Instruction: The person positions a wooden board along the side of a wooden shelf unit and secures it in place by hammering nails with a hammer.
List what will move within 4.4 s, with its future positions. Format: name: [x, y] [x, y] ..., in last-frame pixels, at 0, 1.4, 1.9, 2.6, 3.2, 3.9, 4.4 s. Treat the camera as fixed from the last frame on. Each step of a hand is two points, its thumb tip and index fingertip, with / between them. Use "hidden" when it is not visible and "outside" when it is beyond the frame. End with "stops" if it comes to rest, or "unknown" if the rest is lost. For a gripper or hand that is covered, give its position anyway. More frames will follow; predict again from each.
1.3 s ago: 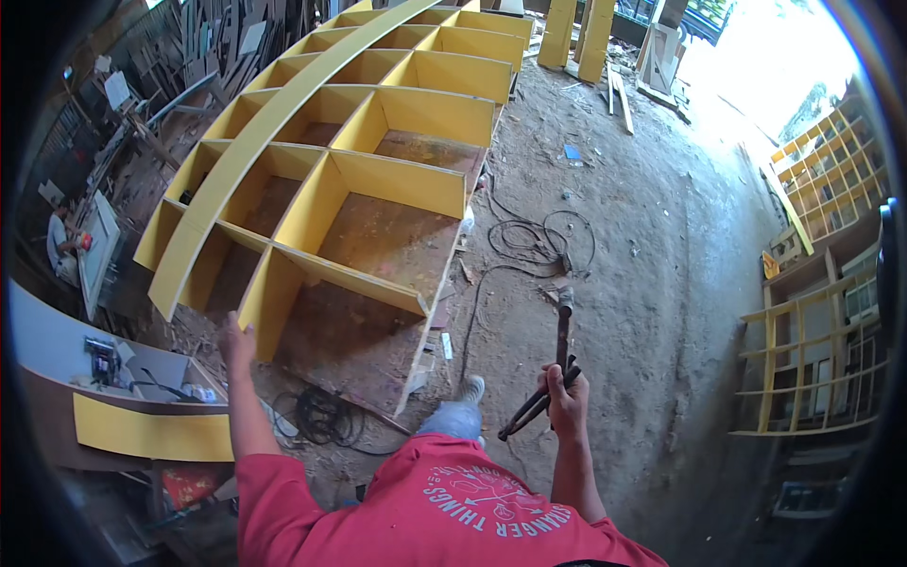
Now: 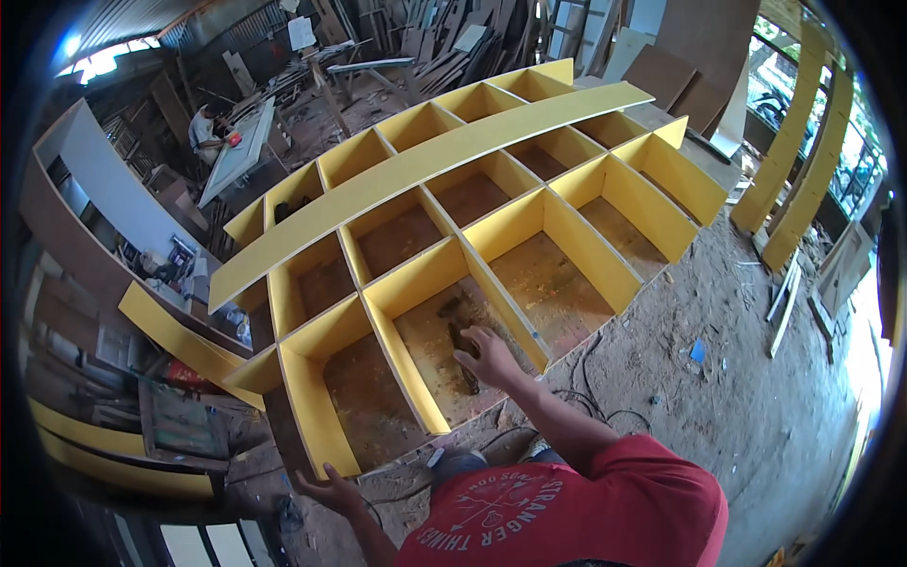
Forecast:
dark metal pincers: [469, 354] [492, 346] hidden hidden hidden hidden hidden
left hand: [329, 466]/[307, 468] [430, 414]/[416, 401] [413, 413]/[394, 414] [487, 367]/[485, 354] [470, 380]/[465, 366] [522, 322]/[498, 315] [520, 317]/[494, 310]
right hand: [457, 355]/[468, 333] [526, 345]/[531, 324] [708, 253]/[698, 250] [729, 205]/[726, 210] [724, 206]/[719, 208] [698, 194]/[702, 192] [660, 198]/[668, 189]

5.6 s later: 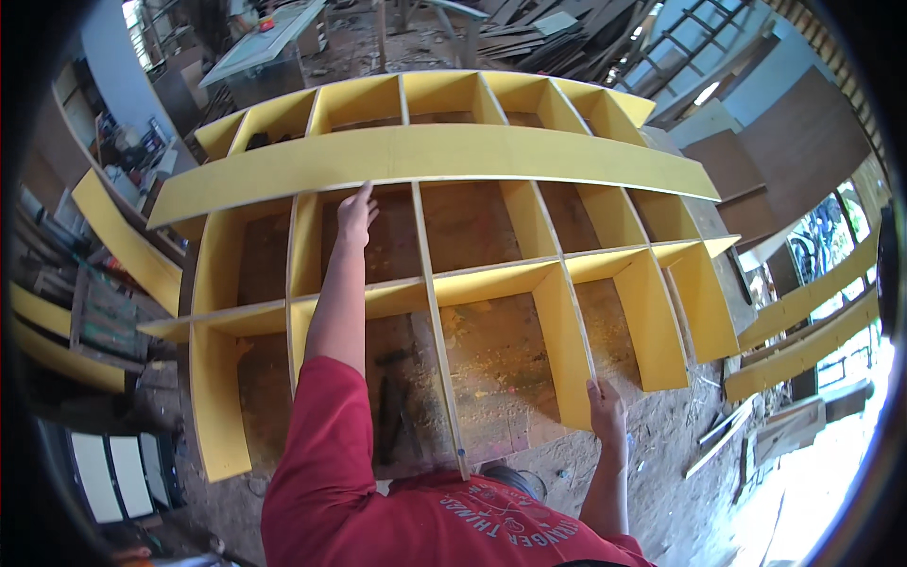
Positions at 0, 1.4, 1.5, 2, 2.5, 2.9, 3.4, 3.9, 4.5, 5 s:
long yellow wooden board: [418, 152] [411, 273] [412, 285] [503, 342] [502, 376] [543, 451] [541, 473] [464, 443] [492, 433] [538, 422]
left hand: [367, 183]/[368, 192] [410, 383]/[394, 348] [391, 387]/[375, 351] [319, 458]/[317, 432] [351, 507]/[356, 479] outside/[392, 555] outside/[403, 550] [409, 494]/[416, 476] [405, 463]/[419, 462] [424, 464]/[419, 444]
right hand: [590, 383]/[592, 380] [593, 270]/[595, 242] [607, 275]/[597, 252] [576, 396]/[568, 373] [599, 437]/[591, 423] [647, 497]/[642, 489] [630, 511]/[623, 503] [613, 455]/[604, 449] [605, 437]/[632, 412] [707, 401]/[716, 399]

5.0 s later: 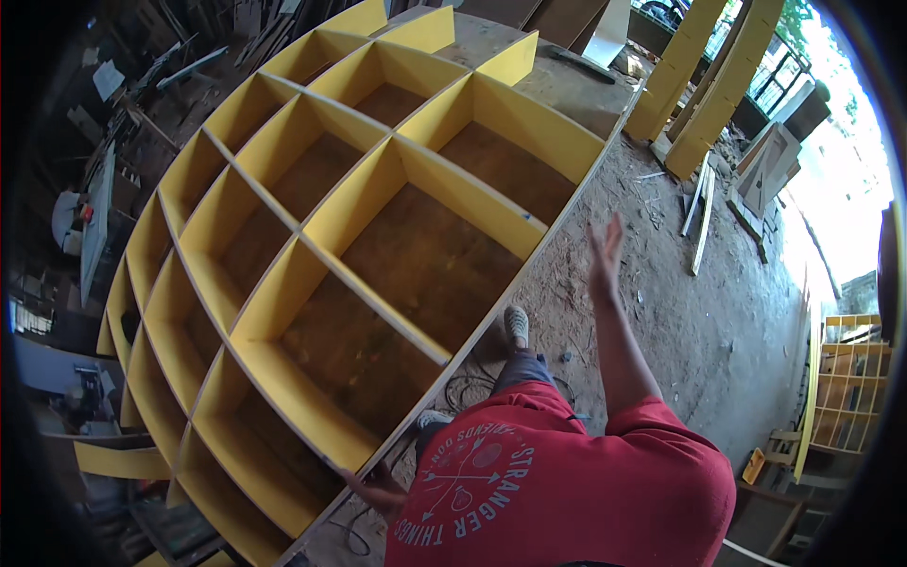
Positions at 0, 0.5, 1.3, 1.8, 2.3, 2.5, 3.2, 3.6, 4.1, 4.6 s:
long yellow wooden board: [461, 354] [471, 337] [464, 332] [462, 335] [442, 361] [437, 370] [433, 378] [439, 364] [374, 450] [275, 538]
left hand: [339, 474]/[340, 456] [324, 493]/[323, 472] [322, 484]/[324, 467] [333, 485]/[338, 469] [338, 474]/[342, 457] [340, 472]/[342, 461] [301, 542]/[301, 529] [281, 552]/[286, 535] [284, 557]/[277, 548] outside/[263, 566]
right hand: [592, 227]/[617, 211] [613, 152]/[591, 147] [599, 150]/[593, 149] [591, 126]/[609, 118] [593, 124]/[601, 112] [561, 128]/[570, 112] [380, 430]/[360, 414] [361, 407]/[363, 386] [345, 394]/[348, 373] [351, 417]/[354, 399]

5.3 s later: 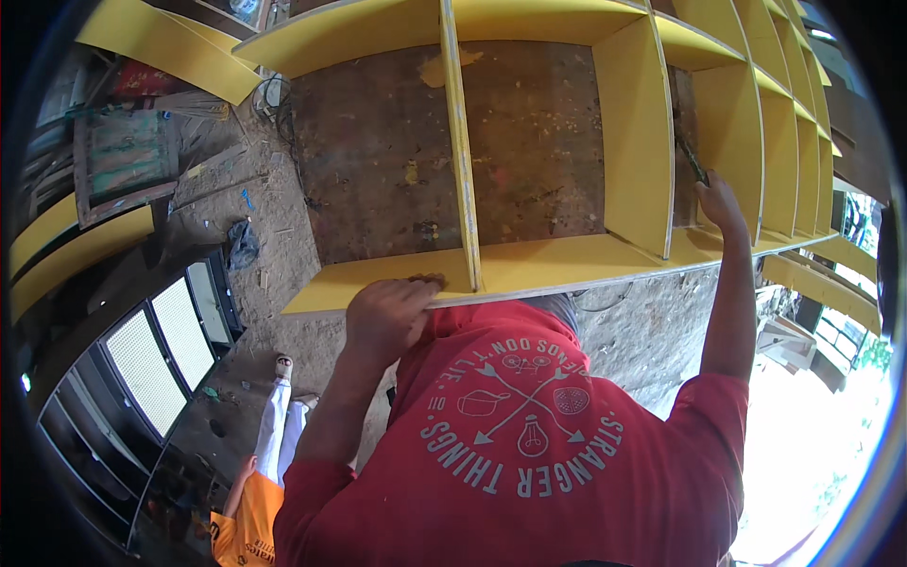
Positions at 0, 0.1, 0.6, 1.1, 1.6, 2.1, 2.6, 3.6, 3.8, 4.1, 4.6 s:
long yellow wooden board: [694, 251] [692, 253] [683, 254] [678, 257] [674, 261] [680, 273] [681, 296] [657, 298] [674, 279] [694, 269] [674, 235]
hammer: [692, 156] [691, 161] [689, 165] [687, 169] [687, 169] [764, 205] [600, 322] [542, 293] [540, 289] [556, 282] [550, 304]
left hand: [424, 308]/[435, 288] [416, 307]/[429, 284] [429, 302]/[445, 280] [422, 302]/[438, 281] [423, 302]/[441, 285] [444, 296]/[455, 278] [442, 281]/[461, 261] [461, 289]/[470, 274] [449, 292]/[463, 272] [331, 214]/[348, 201] [297, 19]/[308, 17]
right hand: [700, 184]/[707, 181] [696, 187]/[703, 182] [689, 187]/[695, 184] [683, 189]/[689, 185] [682, 185]/[690, 184] [722, 240]/[719, 246] [561, 347]/[560, 342] [513, 277]/[527, 277] [508, 264]/[512, 258] [511, 276]/[514, 271] [511, 314]/[506, 314]

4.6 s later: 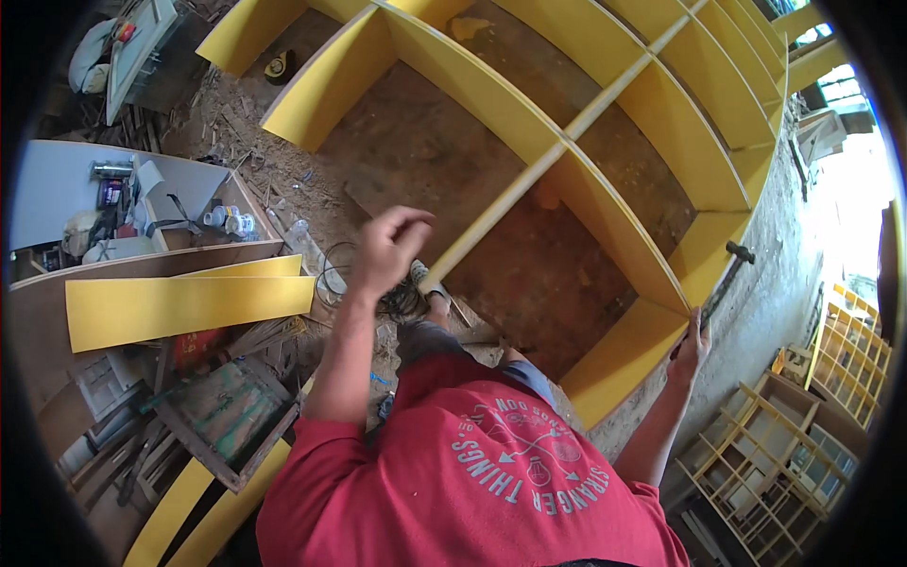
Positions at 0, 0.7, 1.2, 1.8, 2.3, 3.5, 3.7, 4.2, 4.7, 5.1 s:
long yellow wooden board: [744, 191] [750, 167] [750, 159] [746, 170] [744, 171] [728, 210] [735, 220] [748, 197] [748, 163] [766, 184]
hammer: [720, 289] [723, 289] [724, 293] [722, 296] [721, 296] [713, 283] [712, 279] [710, 276] [722, 295] [737, 321]
left hand: [422, 225]/[426, 218] [243, 118]/[246, 111] [323, 131]/[323, 100] [351, 92]/[368, 76] [317, 110]/[331, 111] [443, 230]/[444, 218] [550, 295]/[552, 285] [526, 316]/[534, 277] [234, 110]/[238, 102] [319, 129]/[323, 116]
right hand: [698, 311]/[692, 313] [703, 314]/[698, 325] [707, 315]/[704, 327] [704, 321]/[698, 333] [701, 319]/[694, 327] [690, 309]/[683, 315] [686, 299]/[682, 301] [685, 296]/[680, 300] [704, 318]/[701, 325] [724, 344]/[719, 353]

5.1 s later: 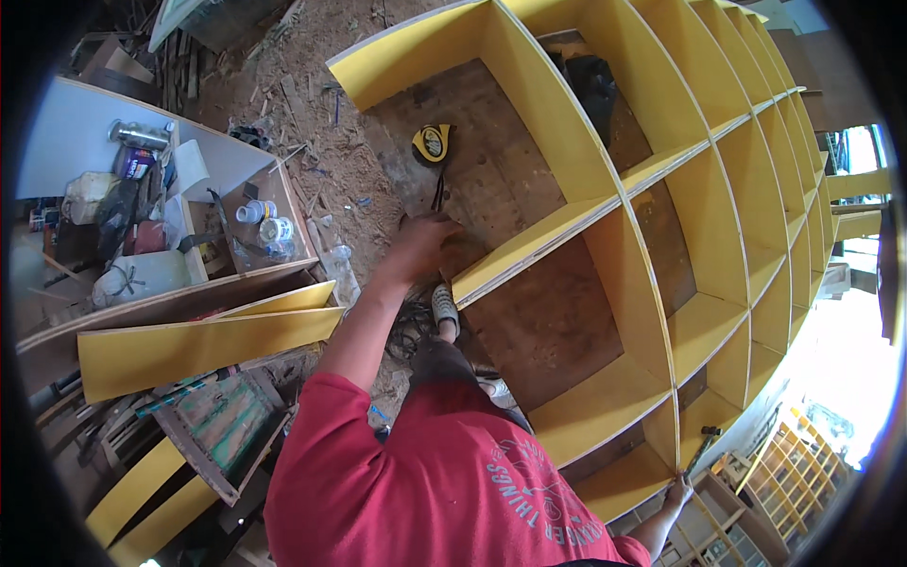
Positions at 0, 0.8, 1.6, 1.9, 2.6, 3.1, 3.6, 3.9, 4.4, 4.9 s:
long yellow wooden board: [758, 371] [734, 376] [733, 360] [733, 362] [723, 377] [728, 363] [731, 376] [732, 380] stops
hammer: [699, 455] [692, 436] [680, 440] [664, 444] [658, 442] [633, 455] [632, 450] [632, 455] [642, 469] [642, 465]
small nail: hidden [532, 249] hidden hidden hidden hidden [673, 461] [664, 445] stops
left hand: [455, 247]/[461, 228] [538, 252]/[548, 232] [654, 468]/[656, 465] [687, 440]/[689, 434] [675, 452]/[677, 446] [679, 448]/[680, 445] [677, 462]/[679, 458] [663, 446]/[665, 441] stops
right hand: [685, 468]/[680, 471] [673, 455]/[671, 458] [660, 449]/[659, 439] [645, 450]/[642, 442] [638, 454]/[633, 447] [618, 470]/[608, 467] [616, 465]/[602, 465] [615, 471]/[601, 468] [625, 484]/[614, 476] [624, 484]/[613, 481]

